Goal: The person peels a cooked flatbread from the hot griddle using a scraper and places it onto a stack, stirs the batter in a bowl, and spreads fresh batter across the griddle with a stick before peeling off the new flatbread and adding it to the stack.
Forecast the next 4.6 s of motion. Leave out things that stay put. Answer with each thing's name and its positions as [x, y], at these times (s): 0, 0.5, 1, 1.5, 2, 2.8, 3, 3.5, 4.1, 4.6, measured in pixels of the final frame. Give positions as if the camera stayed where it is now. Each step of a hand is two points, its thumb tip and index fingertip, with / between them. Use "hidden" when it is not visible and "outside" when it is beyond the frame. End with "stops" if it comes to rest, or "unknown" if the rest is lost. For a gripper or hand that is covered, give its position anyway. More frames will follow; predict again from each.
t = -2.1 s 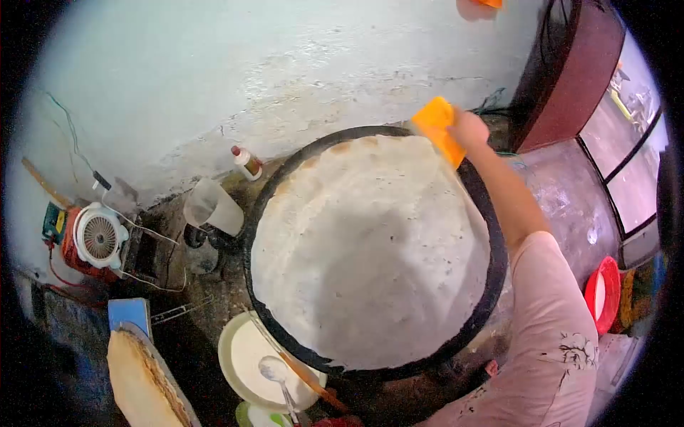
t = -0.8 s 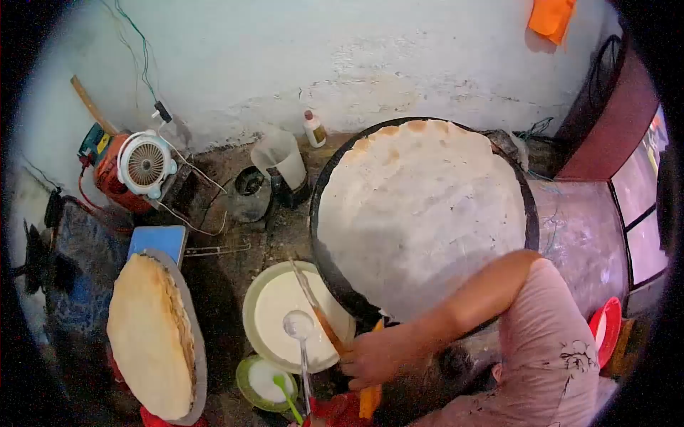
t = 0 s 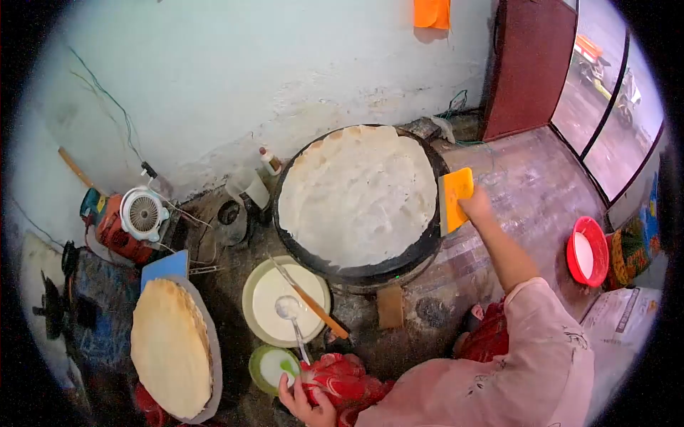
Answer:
orange scraper with metal blade: [455, 200] [371, 299] [308, 271] [307, 224] [380, 271] [351, 237] [335, 263] [330, 232] [392, 302] [405, 310]
large thin round flatbread: [358, 196] [358, 196] [358, 196] [358, 196] [355, 195] [357, 186] [356, 180] [355, 172] [360, 189] [362, 191]
left hand: [317, 387]/[298, 377] [315, 393]/[299, 384] [308, 398]/[290, 385] [295, 364]/[281, 349] [341, 252]/[342, 250] [341, 212]/[339, 209] [335, 203]/[333, 200] [331, 183]/[328, 181] [340, 245]/[346, 237] [386, 248]/[391, 225]
right hand: [457, 199]/[467, 188] [391, 316]/[389, 296] [330, 279]/[320, 271] [325, 230]/[325, 219] [406, 276]/[391, 270] [370, 249]/[357, 239] [348, 273]/[338, 267] [323, 244]/[322, 242] [418, 304]/[405, 294] [429, 319]/[420, 306]

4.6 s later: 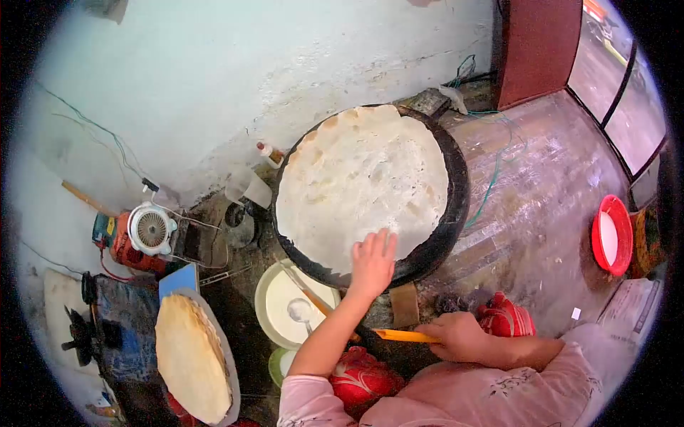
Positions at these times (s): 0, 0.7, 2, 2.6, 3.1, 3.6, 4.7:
orange scraper with metal blade: [406, 336] [417, 335] [283, 216] [213, 274] [195, 287] [143, 241] [308, 340]
large thin round flatbread: [362, 187] [342, 151] [212, 310] [164, 346] [178, 351] [173, 282] [190, 367]
left hand: [388, 260]/[392, 235] [343, 196]/[342, 193] [138, 310]/[136, 303] [122, 337]/[119, 327] [108, 370]/[103, 359] [123, 306]/[122, 304] [198, 417]/[196, 412]
right hand: [433, 346]/[423, 332] [447, 346]/[435, 330] [235, 158]/[214, 72] [177, 255]/[140, 219] [158, 272]/[141, 250] [104, 217]/[103, 208] [283, 310]/[274, 297]

